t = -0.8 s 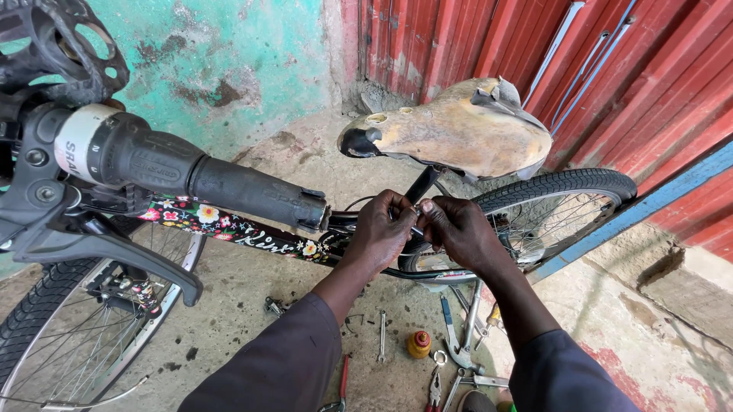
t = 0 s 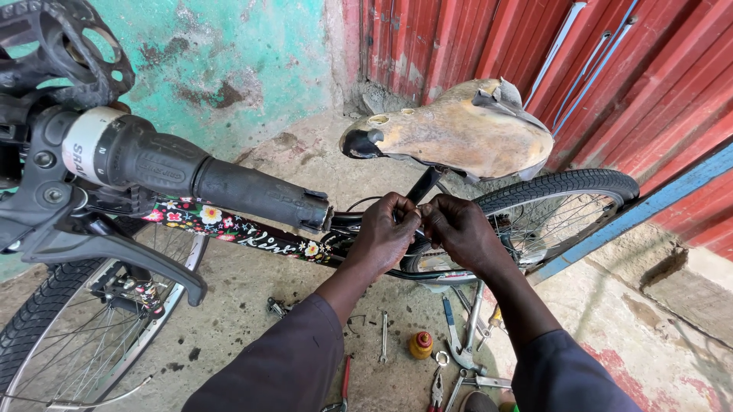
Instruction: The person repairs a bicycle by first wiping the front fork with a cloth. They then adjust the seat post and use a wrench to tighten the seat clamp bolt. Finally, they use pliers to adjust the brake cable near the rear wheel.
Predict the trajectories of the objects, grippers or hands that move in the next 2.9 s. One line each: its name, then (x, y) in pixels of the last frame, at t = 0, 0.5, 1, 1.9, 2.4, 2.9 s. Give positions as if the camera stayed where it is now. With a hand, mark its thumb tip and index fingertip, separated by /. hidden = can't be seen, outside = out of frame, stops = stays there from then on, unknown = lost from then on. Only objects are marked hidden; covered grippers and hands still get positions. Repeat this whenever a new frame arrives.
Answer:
black brake cable with metal end: (417, 217) (418, 218) (422, 217) (421, 220) (408, 225) (379, 200)
left hand: (414, 217)/(413, 218) (415, 215)/(413, 215) (418, 214)/(417, 217) (413, 213)/(414, 217) (395, 202)/(398, 206) (366, 188)/(370, 189)
right hand: (430, 205)/(422, 225) (429, 220)/(424, 209) (431, 200)/(425, 225) (431, 212)/(430, 209) (433, 218)/(421, 210) (423, 234)/(401, 222)

